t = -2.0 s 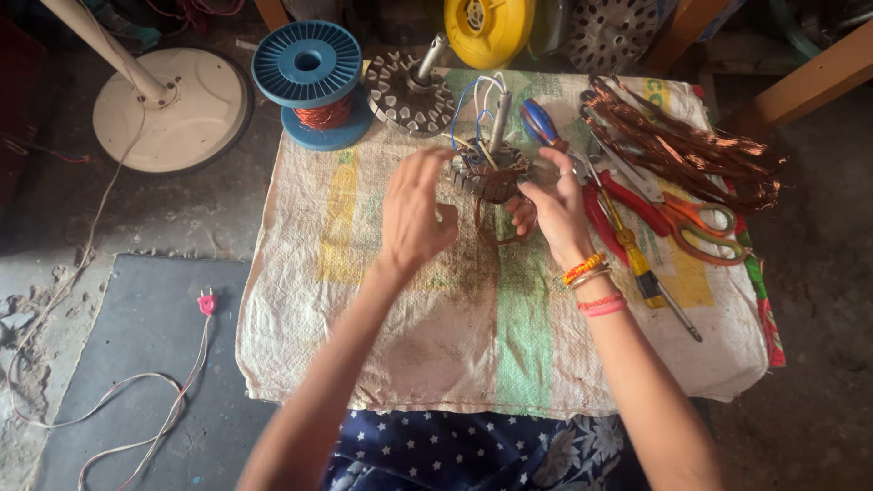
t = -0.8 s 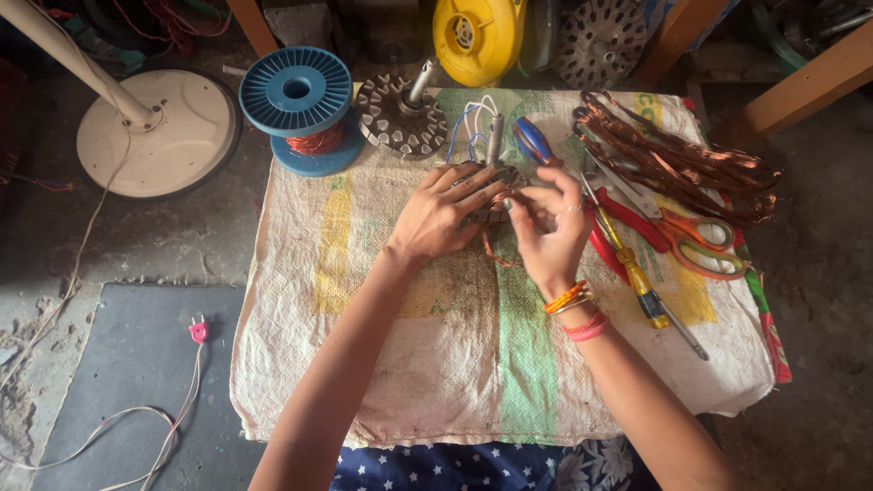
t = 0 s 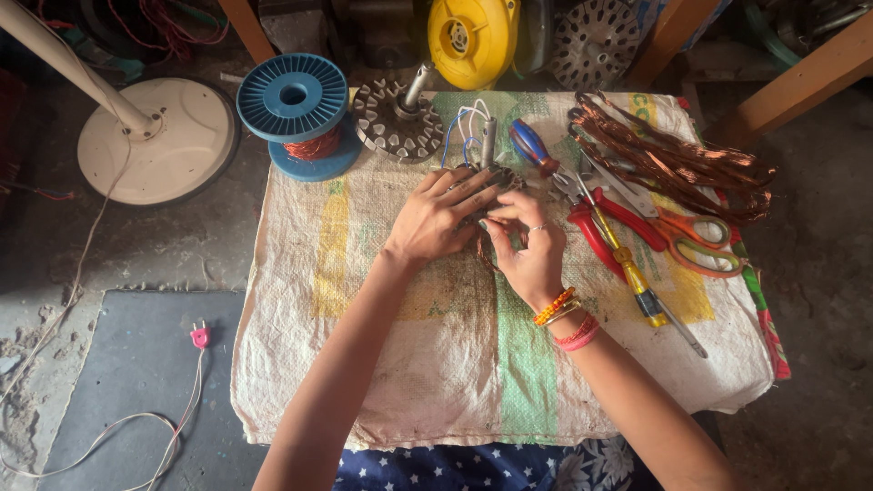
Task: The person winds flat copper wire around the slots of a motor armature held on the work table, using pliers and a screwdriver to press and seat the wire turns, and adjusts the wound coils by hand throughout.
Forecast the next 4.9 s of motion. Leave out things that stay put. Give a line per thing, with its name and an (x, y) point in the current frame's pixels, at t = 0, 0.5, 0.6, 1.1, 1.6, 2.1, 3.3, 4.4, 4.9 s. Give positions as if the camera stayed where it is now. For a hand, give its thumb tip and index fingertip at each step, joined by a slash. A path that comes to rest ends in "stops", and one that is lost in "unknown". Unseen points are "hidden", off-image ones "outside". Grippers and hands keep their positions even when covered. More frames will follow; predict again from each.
right hand: (488, 219)/(501, 197) (498, 215)/(513, 196) (497, 213)/(518, 188) (492, 216)/(503, 198) (488, 216)/(500, 196) (489, 223)/(498, 217) (484, 226)/(499, 201) (493, 230)/(502, 228) (491, 230)/(515, 209)

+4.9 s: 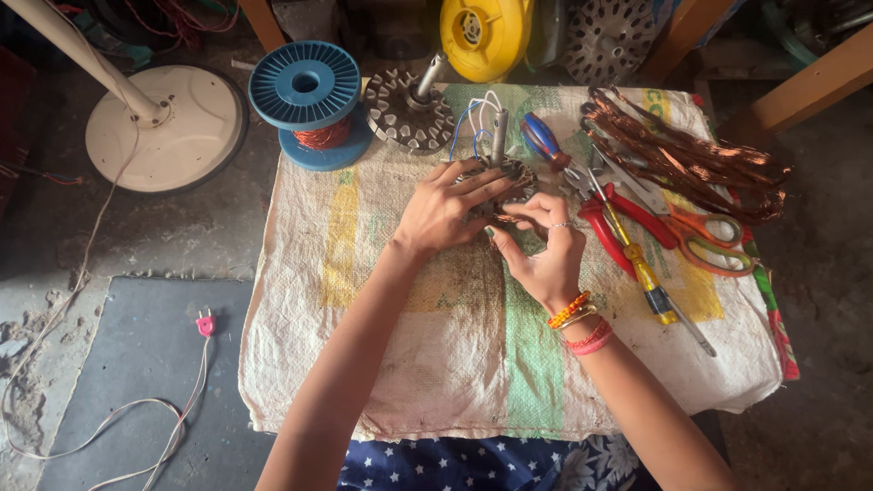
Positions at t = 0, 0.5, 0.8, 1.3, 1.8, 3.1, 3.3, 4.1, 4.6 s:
loose copper wire coil: (498, 228) (496, 234) (498, 235) (497, 237) (500, 247) (516, 271) (518, 273) (520, 290) (521, 291)
right hand: (498, 225)/(523, 204) (503, 224)/(514, 217) (506, 223)/(520, 214) (509, 213)/(522, 203) (516, 211)/(541, 208) (532, 228)/(564, 158) (532, 216)/(556, 150) (538, 213)/(551, 173) (537, 213)/(548, 170)

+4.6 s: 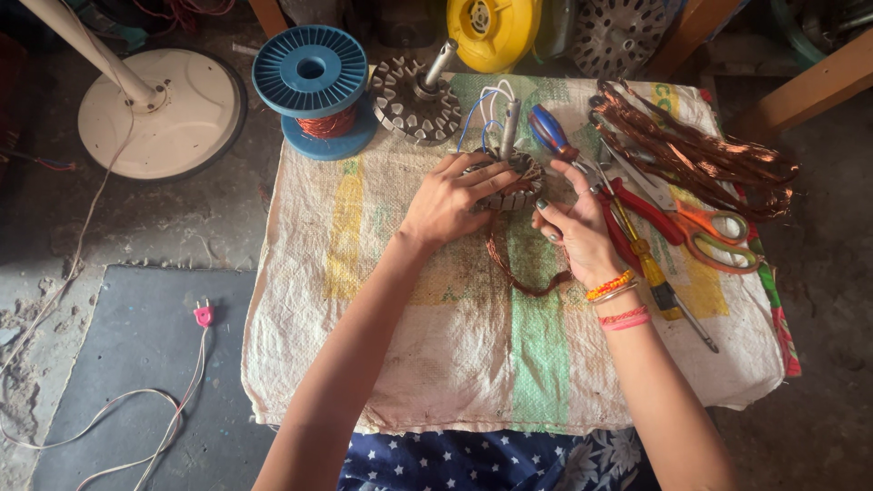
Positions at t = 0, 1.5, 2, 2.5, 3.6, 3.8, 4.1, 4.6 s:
loose copper wire coil: (522, 285) (518, 288) (520, 287) (531, 276) (529, 276) (525, 271) (516, 251) (512, 251)
right hand: (539, 207)/(551, 163) (534, 205)/(555, 169) (549, 204)/(570, 169) (564, 211)/(579, 154) (513, 203)/(525, 167) (517, 212)/(527, 182) (517, 221)/(527, 191) (511, 204)/(523, 164)

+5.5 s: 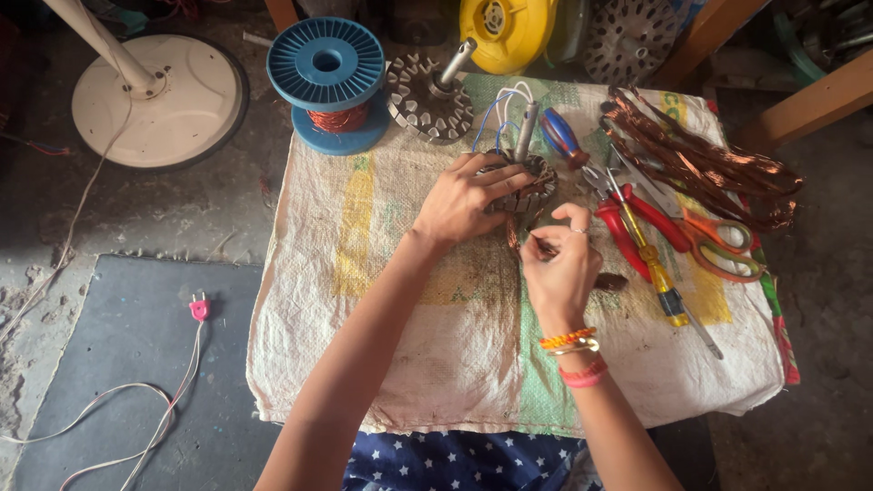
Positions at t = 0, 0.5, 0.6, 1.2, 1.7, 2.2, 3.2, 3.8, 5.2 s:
loose copper wire coil: (546, 251) (571, 273) (569, 273) (545, 266) (544, 267) (561, 269) (566, 262) (567, 260) (559, 260)
right hand: (529, 238)/(546, 221) (620, 234)/(637, 220) (615, 232)/(637, 211) (552, 203)/(557, 136) (531, 191)/(558, 137) (539, 190)/(550, 139) (557, 195)/(548, 146) (554, 185)/(550, 148) (537, 193)/(517, 151)

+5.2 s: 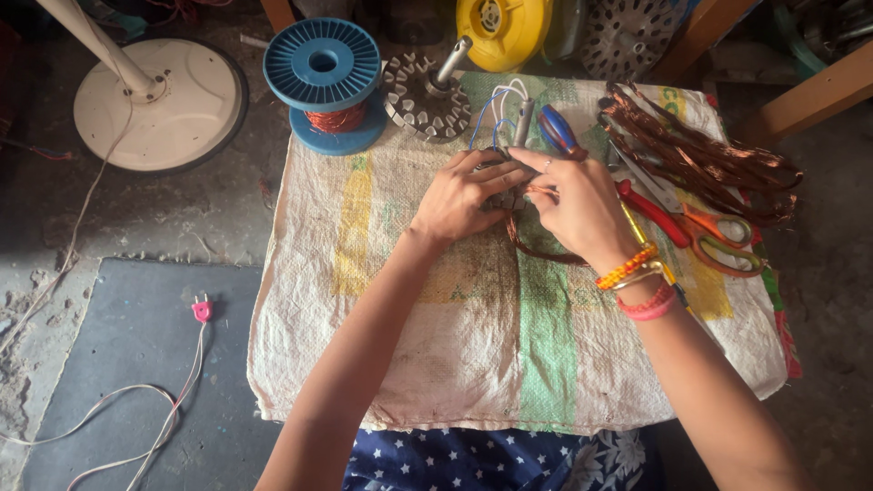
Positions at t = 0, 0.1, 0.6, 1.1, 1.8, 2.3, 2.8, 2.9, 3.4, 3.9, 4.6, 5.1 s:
loose copper wire coil: (559, 258) (555, 258) (583, 261) (597, 267) (598, 265) (573, 257) (582, 256) (572, 256) (577, 263) (579, 268) (584, 293) (578, 291)
right hand: (536, 191)/(516, 149) (535, 203)/(516, 162) (515, 203)/(514, 186) (518, 222)/(515, 217) (513, 213)/(516, 206) (576, 247)/(569, 237) (595, 233)/(608, 204) (575, 226)/(602, 169) (555, 207)/(565, 164) (550, 187)/(564, 146) (532, 235)/(535, 177) (527, 221)/(537, 162)

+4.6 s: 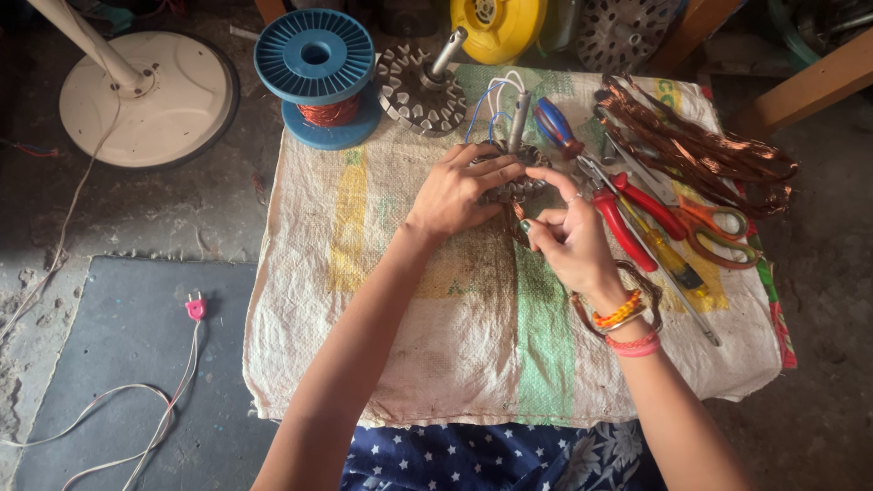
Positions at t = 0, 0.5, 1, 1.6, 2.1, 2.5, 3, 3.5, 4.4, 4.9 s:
loose copper wire coil: (580, 286) (574, 285) (619, 260) (643, 247) (632, 221) (642, 276) (632, 265) (640, 270) (583, 253) (553, 233)
left hand: (498, 211)/(521, 165) (500, 208)/(523, 163) (504, 206)/(515, 169) (501, 208)/(524, 163) (502, 208)/(523, 162) (501, 208)/(523, 162) (503, 208)/(525, 162) (501, 208)/(526, 163) (512, 216)/(527, 149) (500, 175)/(514, 151)
right hand: (528, 229)/(530, 171) (523, 215)/(532, 155) (519, 208)/(512, 152) (574, 223)/(581, 155) (566, 290)/(547, 218) (526, 231)/(550, 160) (530, 239)/(540, 184) (542, 262)/(556, 208) (565, 193)/(581, 147) (559, 210)/(582, 129)

